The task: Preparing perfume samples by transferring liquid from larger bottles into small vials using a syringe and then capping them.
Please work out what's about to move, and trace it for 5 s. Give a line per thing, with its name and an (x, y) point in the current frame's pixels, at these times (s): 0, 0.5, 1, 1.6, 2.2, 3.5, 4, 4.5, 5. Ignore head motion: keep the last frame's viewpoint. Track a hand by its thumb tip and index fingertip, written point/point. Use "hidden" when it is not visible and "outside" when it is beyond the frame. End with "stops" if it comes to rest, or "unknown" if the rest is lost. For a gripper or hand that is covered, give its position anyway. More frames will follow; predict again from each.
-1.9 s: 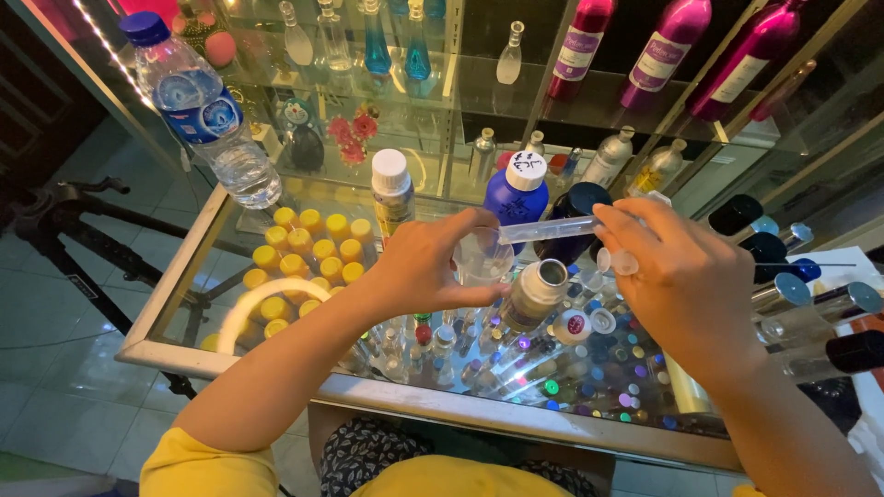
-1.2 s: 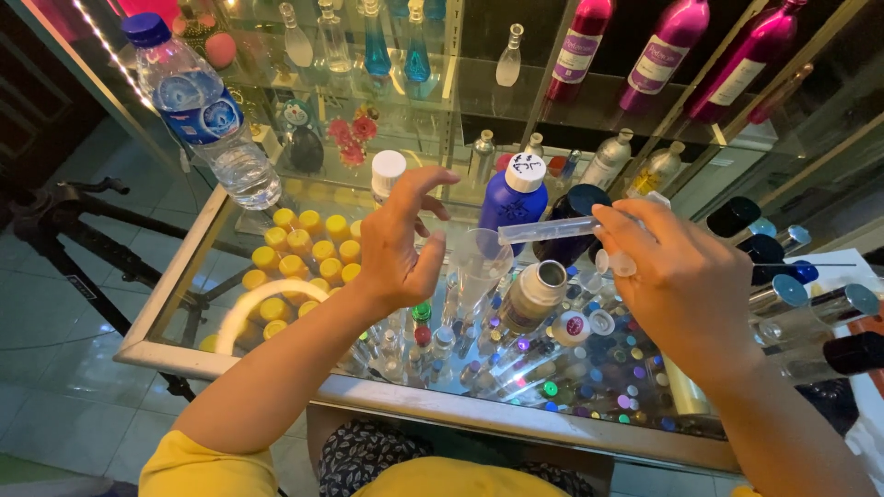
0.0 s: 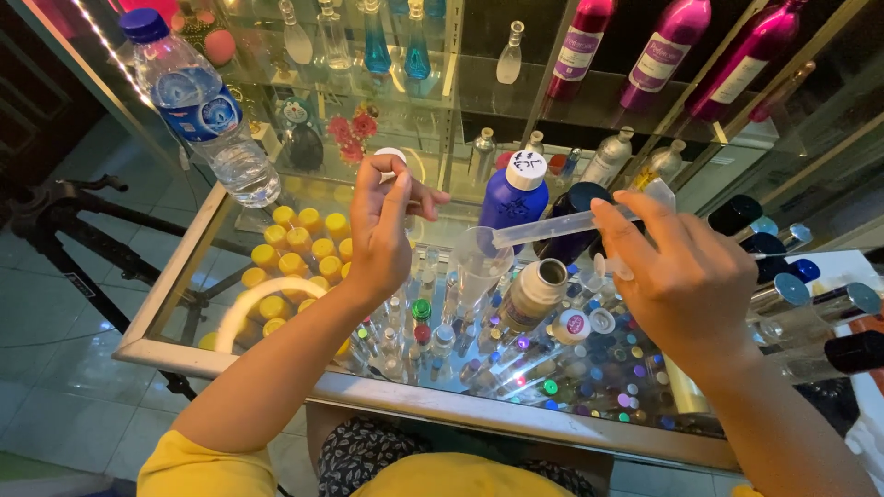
clear plastic measuring cylinder: (580, 222) (579, 221) (571, 226) (570, 227) (572, 227) (566, 259) (538, 287) (456, 309) (293, 249)
syringe with long needle: (642, 266) (642, 268) (634, 269) (630, 268) (629, 269) (640, 310) (613, 341) (604, 394) (638, 448)
clear funnel on a small glass bottle: (479, 260) (479, 260) (479, 260) (479, 260) (480, 261) (378, 214) stops
left hand: (400, 178)/(408, 179) (406, 178)/(412, 179) (409, 179)/(414, 182) (429, 188)/(421, 186) (495, 298)/(502, 203) (399, 237)/(387, 184) (435, 345)/(462, 246) (448, 327)/(464, 303) (297, 238)/(275, 260)
right hand: (619, 210)/(601, 204) (621, 209)/(600, 203) (608, 217)/(588, 211) (598, 211)/(593, 208) (616, 211)/(594, 209) (582, 252)/(595, 241) (550, 289)/(569, 270) (526, 391)/(554, 324) (575, 457)/(579, 367)

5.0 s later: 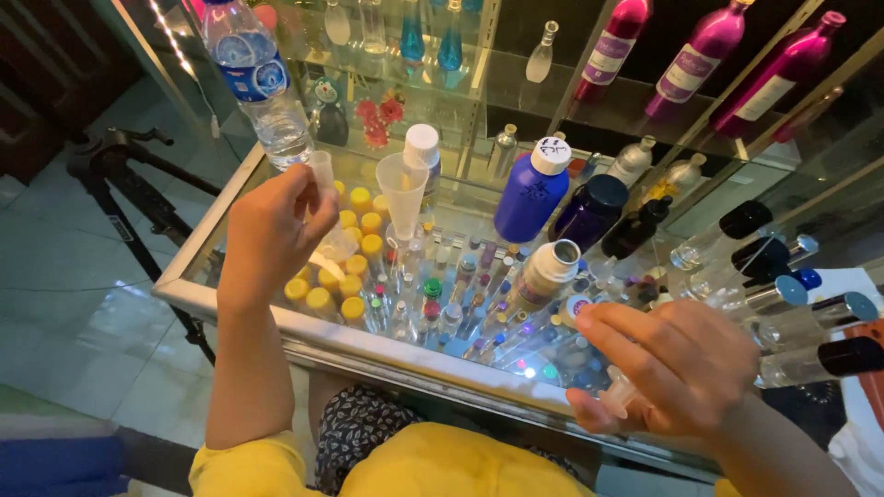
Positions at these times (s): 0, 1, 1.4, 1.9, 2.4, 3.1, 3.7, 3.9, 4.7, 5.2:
clear plastic measuring cylinder: (327, 204) (326, 211) (318, 203) (482, 234) (514, 232) (524, 232) (526, 232) (527, 232) (528, 233) (521, 227)
syringe with long needle: (628, 392) (791, 386) (797, 247) (667, 218) (640, 204) (617, 198) (621, 199) (622, 199) (635, 204) (648, 199)
left hand: (332, 194)/(311, 211) (348, 212)/(307, 215) (329, 197)/(324, 210) (502, 239)/(497, 249) (534, 233)/(521, 242) (535, 233)/(524, 250) (536, 236)/(524, 251) (535, 235)/(524, 251) (539, 233)/(514, 252) (534, 230)/(519, 235)
right hand: (571, 396)/(582, 322) (834, 455)/(719, 345) outside/(828, 202) (702, 201)/(687, 176) (688, 179)/(648, 170) (650, 180)/(614, 172) (660, 186)/(602, 177) (666, 184)/(604, 199) (685, 190)/(614, 218) (717, 184)/(634, 208)

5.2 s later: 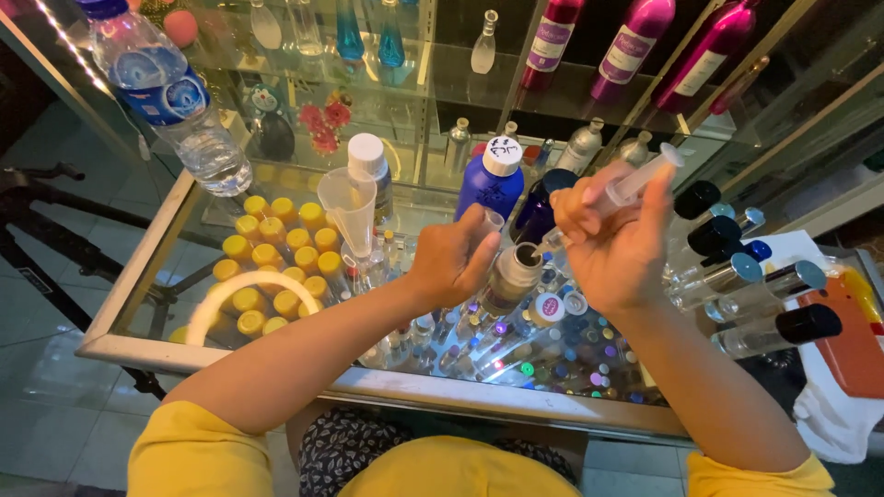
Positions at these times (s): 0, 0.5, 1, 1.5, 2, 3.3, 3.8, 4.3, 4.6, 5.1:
clear plastic measuring cylinder: (482, 235) (487, 246) (495, 248) stops
syringe with long needle: (608, 199) (719, 173) (718, 172) (687, 175) (685, 180) stops
left hand: (496, 237)/(481, 243) (499, 250)/(480, 256) (502, 257)/(484, 259) stops
right hand: (674, 179)/(594, 208) (849, 150)/(750, 175) (853, 153)/(761, 168) (817, 140)/(724, 174) (800, 139)/(721, 173) (807, 143)/(728, 179) (813, 146)/(730, 179) (814, 145)/(732, 180) (812, 143)/(732, 180) (809, 140)/(731, 178)

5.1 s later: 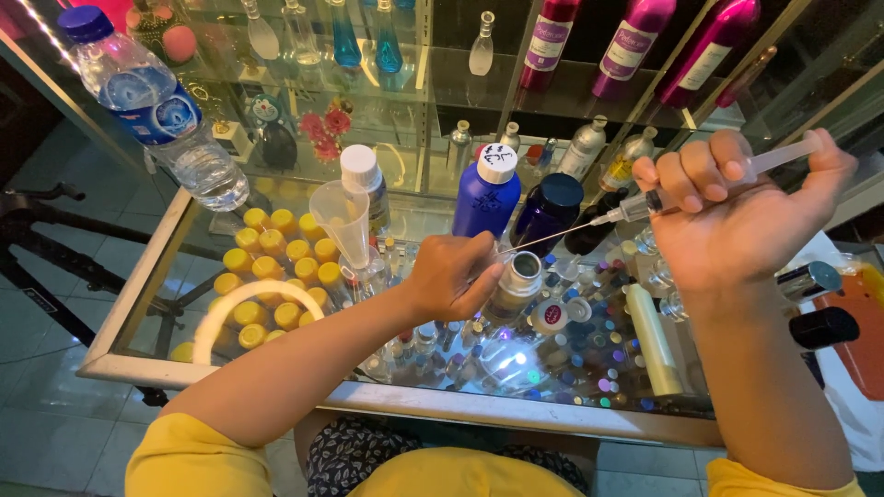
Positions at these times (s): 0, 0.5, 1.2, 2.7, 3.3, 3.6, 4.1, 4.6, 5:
right hand: (819, 140)/(736, 183) (812, 140)/(737, 187) (811, 140)/(736, 189) (808, 138)/(737, 189) (804, 137)/(736, 186) (801, 137)/(735, 186) stops

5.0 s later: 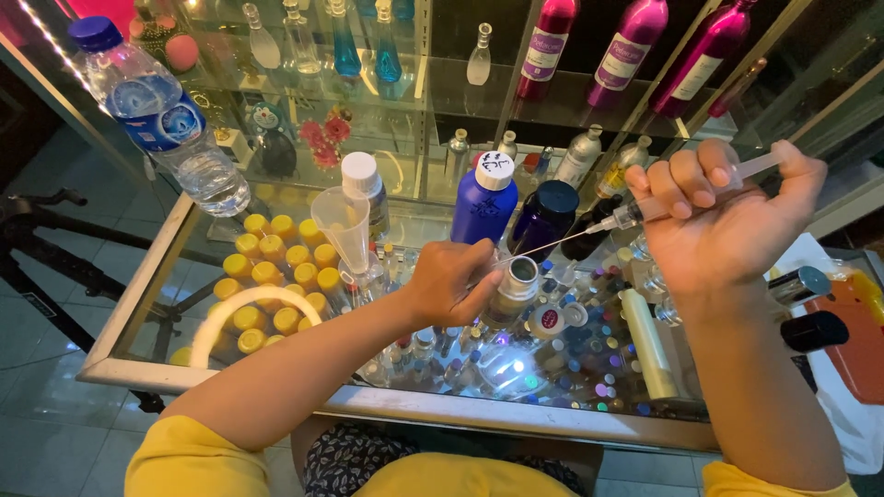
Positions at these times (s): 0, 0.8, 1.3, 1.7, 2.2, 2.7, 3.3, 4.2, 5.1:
syringe with long needle: (684, 195) (682, 194) (680, 195) (679, 195) (680, 196) (679, 196) (677, 197) (676, 198) (748, 188)
right hand: (781, 149)/(724, 190) (779, 147)/(721, 191) (773, 150)/(719, 192) (770, 152)/(717, 192) (766, 152)/(717, 192) (765, 152)/(717, 194) (761, 154)/(716, 194) (755, 159)/(717, 195) (878, 141)/(811, 179)

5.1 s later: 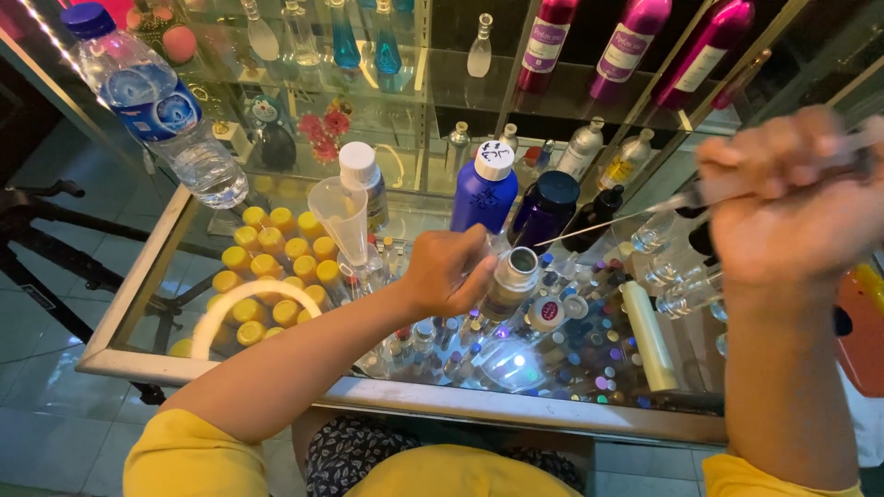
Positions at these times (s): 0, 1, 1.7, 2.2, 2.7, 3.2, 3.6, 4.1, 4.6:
clear plastic measuring cylinder: (490, 250) (484, 296) (550, 229) (551, 210) (563, 220) (549, 238) (557, 226) stops
syringe with long needle: (753, 177) (544, 327) (618, 272) (612, 243) (610, 256) (589, 263) (589, 251) (595, 250) (596, 251)
clear funnel on a small glass bottle: (341, 214) (341, 214) (341, 214) (344, 202) (398, 232) (454, 245) stops
left hand: (492, 260)/(472, 268) (490, 286)/(484, 294) (378, 195)/(333, 117) (365, 237)/(339, 176) (412, 264)/(402, 211) (477, 276)/(465, 221) (479, 278)/(468, 221) (480, 277)/(465, 222) (479, 278)/(462, 228)
right hand: outside/(817, 167) (497, 345)/(487, 302) (556, 282)/(573, 241) (555, 239)/(583, 211) (566, 250)/(569, 206) (567, 265)/(545, 214) (565, 260)/(570, 219) (572, 254)/(573, 220) (576, 247)/(571, 221)

